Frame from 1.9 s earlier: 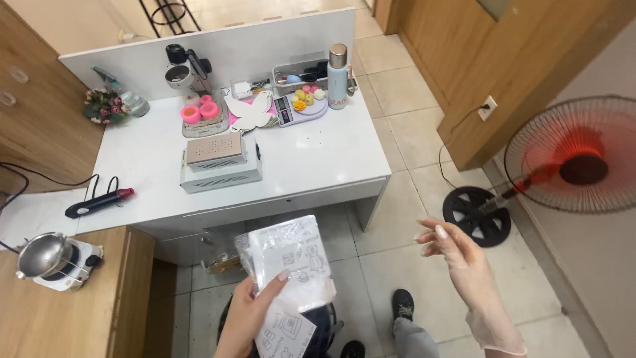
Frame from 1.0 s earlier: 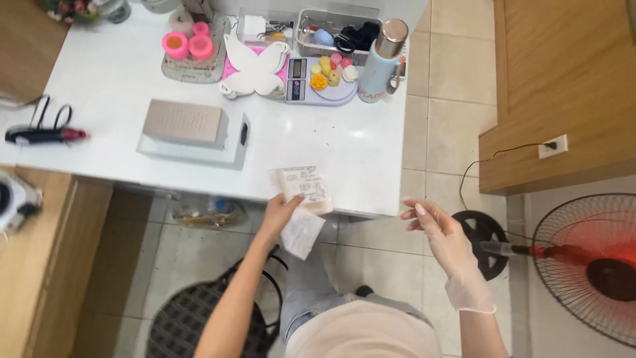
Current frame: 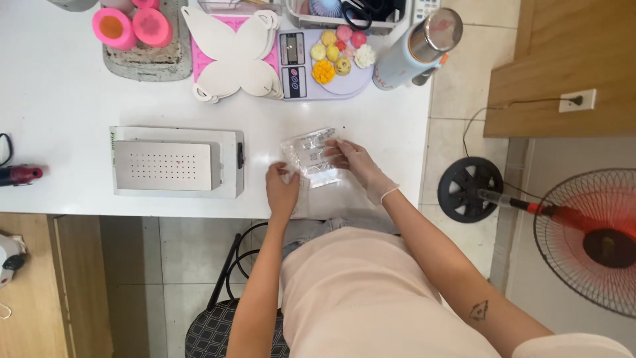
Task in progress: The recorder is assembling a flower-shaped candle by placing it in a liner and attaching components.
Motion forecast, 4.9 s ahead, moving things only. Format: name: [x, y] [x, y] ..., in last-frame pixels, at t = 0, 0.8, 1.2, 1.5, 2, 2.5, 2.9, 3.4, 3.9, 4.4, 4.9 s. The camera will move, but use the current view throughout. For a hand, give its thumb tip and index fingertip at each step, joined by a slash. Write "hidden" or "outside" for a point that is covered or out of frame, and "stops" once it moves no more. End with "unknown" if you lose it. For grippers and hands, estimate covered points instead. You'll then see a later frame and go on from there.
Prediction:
small printed plastic bag: [299, 189] [266, 138] [266, 130] [258, 118] [277, 137] stops
folded white paper liner: outside outside outside outside outside outside outside outside outside outside [199, 42]
left hand: [298, 174]/[283, 165] [261, 146]/[258, 141] [252, 140]/[252, 121] [256, 139]/[257, 122] [270, 158]/[266, 126] [260, 152]/[259, 137] [266, 144]/[263, 132] [277, 147]/[282, 150] [205, 119]/[201, 100] outside outside
right hand: [340, 140]/[325, 145] [350, 137]/[336, 142] [356, 143]/[341, 147] [355, 147]/[340, 151] [352, 150]/[337, 153] [348, 152]/[335, 154] [352, 148]/[337, 150] [361, 132]/[346, 137] [335, 130]/[321, 134] [305, 155]/[301, 158] [302, 159]/[297, 163]

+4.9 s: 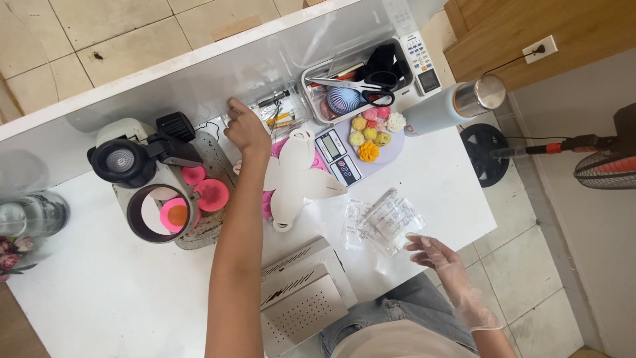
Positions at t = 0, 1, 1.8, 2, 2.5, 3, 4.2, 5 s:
folded white paper liner: [275, 164] [326, 257] [357, 258] [356, 257] [355, 254] [356, 255] [385, 243] [431, 259]
orange flower-shaped candle: [368, 152] [368, 152] [356, 161] [356, 160] [353, 159] [356, 161] [398, 241] [426, 249]
left hand: [246, 117]/[229, 105] [320, 268]/[321, 251] [356, 266]/[351, 250] [355, 264]/[350, 250] [354, 261]/[350, 249] [355, 262]/[351, 249] [378, 254]/[380, 240] [409, 270]/[415, 243]
right hand: [426, 238]/[409, 240] [372, 185]/[379, 158] [365, 181]/[372, 151] [360, 176]/[371, 150] [357, 171]/[368, 150] [358, 171]/[368, 151] [422, 264]/[416, 231] [470, 279]/[460, 236]

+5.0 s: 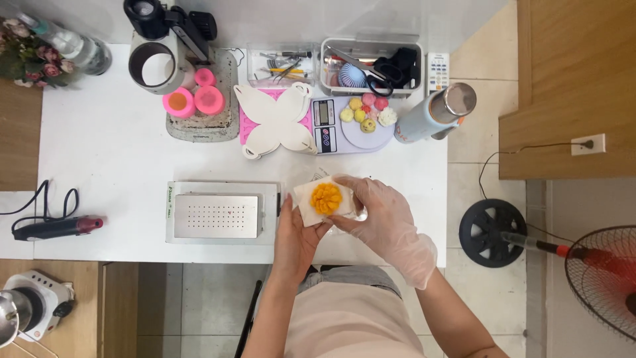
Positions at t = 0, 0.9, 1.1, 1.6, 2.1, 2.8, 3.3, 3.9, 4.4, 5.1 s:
folded white paper liner: [320, 201] [229, 152] [220, 146] [209, 126] [212, 121] [221, 132] [252, 147] [270, 151] [273, 151] [276, 149]
orange flower-shaped candle: [326, 198] [231, 148] [220, 144] [210, 124] [212, 118] [222, 128] [253, 144] [269, 150] [272, 150] [275, 148]
wooden-handled awl: hidden hidden hidden hidden [282, 45] [269, 60] [265, 206] [288, 213] [287, 212] [288, 205]
left hand: [293, 197]/[316, 185] [209, 140]/[237, 130] [191, 136]/[228, 133] [182, 117]/[223, 115] [187, 112]/[220, 108] [193, 131]/[219, 118] [215, 139]/[248, 127] [226, 142]/[267, 133] [229, 140]/[272, 134] [232, 140]/[272, 131]
right hand: [333, 220]/[338, 177] [294, 51]/[298, 48] [284, 41]/[291, 42] [296, 55]/[298, 55] [292, 57]/[297, 43] [266, 67]/[270, 49] [254, 224]/[269, 195] [278, 233]/[300, 194] [276, 234]/[291, 194] [273, 228]/[292, 191]

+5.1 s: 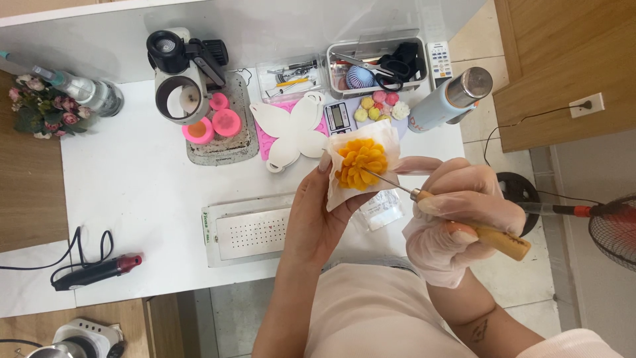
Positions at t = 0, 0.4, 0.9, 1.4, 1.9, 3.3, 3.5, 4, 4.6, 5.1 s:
left hand: [320, 161]/[351, 147] [321, 161]/[352, 149] [325, 161]/[356, 151] [326, 162]/[358, 151] [327, 161]/[359, 150] [328, 161]/[361, 153] stops
right hand: [465, 239]/[435, 200] [465, 239]/[442, 198] [467, 240]/[459, 197] stops

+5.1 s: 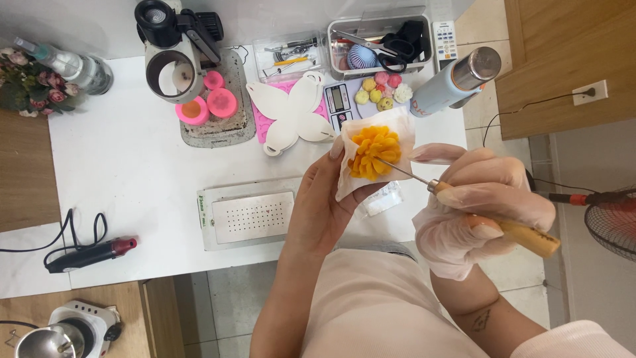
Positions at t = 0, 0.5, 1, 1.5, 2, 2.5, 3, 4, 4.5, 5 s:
folded white paper liner: [375, 152] [376, 152] [376, 152] [375, 153] [336, 145] [304, 143] [304, 144] [297, 145] [306, 145] [311, 144]
orange flower-shaped candle: [375, 152] [375, 152] [375, 152] [374, 152] [336, 143] [305, 141] [304, 145] [307, 143] [312, 146] [314, 145]
wooden-handled awl: [474, 206] [475, 204] [476, 202] [476, 198] [416, 173] [366, 174] [359, 175] [364, 168] [356, 176] [354, 171]
left hand: [332, 148]/[366, 139] [333, 147]/[365, 137] [333, 148]/[365, 137] [332, 146]/[366, 136] [298, 151]/[329, 139] [278, 151]/[296, 137] [277, 152]/[294, 137] [306, 159]/[303, 145] [284, 155]/[307, 140] [288, 149]/[310, 140]
right hand: [483, 234]/[467, 189] [483, 232]/[471, 188] [483, 228]/[469, 185] [486, 221]/[477, 180] [399, 173]/[409, 161] [361, 183]/[365, 162] [348, 180]/[357, 163] [354, 169]/[365, 163] [348, 183]/[357, 165] [343, 178]/[356, 166]

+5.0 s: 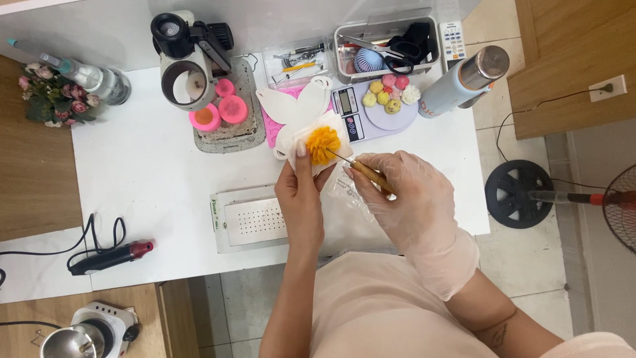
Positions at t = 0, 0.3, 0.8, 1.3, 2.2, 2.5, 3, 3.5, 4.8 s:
folded white paper liner: [320, 143] [323, 142] [325, 140] [321, 148] [245, 205] [239, 234] [195, 293] [86, 355] outside
orange flower-shaped candle: [323, 144] [325, 143] [327, 139] [322, 147] [248, 202] [242, 231] [194, 289] [86, 351] outside
wooden-handled awl: [363, 169] [366, 166] [379, 159] [367, 168] [278, 225] [278, 248] [210, 305] outside outside
left hand: [298, 148]/[319, 139] [301, 146]/[320, 137] [303, 143]/[322, 133] [298, 152]/[318, 142] [218, 212]/[246, 195] [212, 243]/[241, 222] [173, 310]/[191, 282] outside/[87, 338] outside
right hand: [352, 175]/[365, 163] [355, 169]/[365, 158] [364, 160]/[374, 150] [353, 170]/[362, 160] [271, 232]/[272, 216] [268, 253]/[269, 238] [205, 315]/[205, 298] outside outside

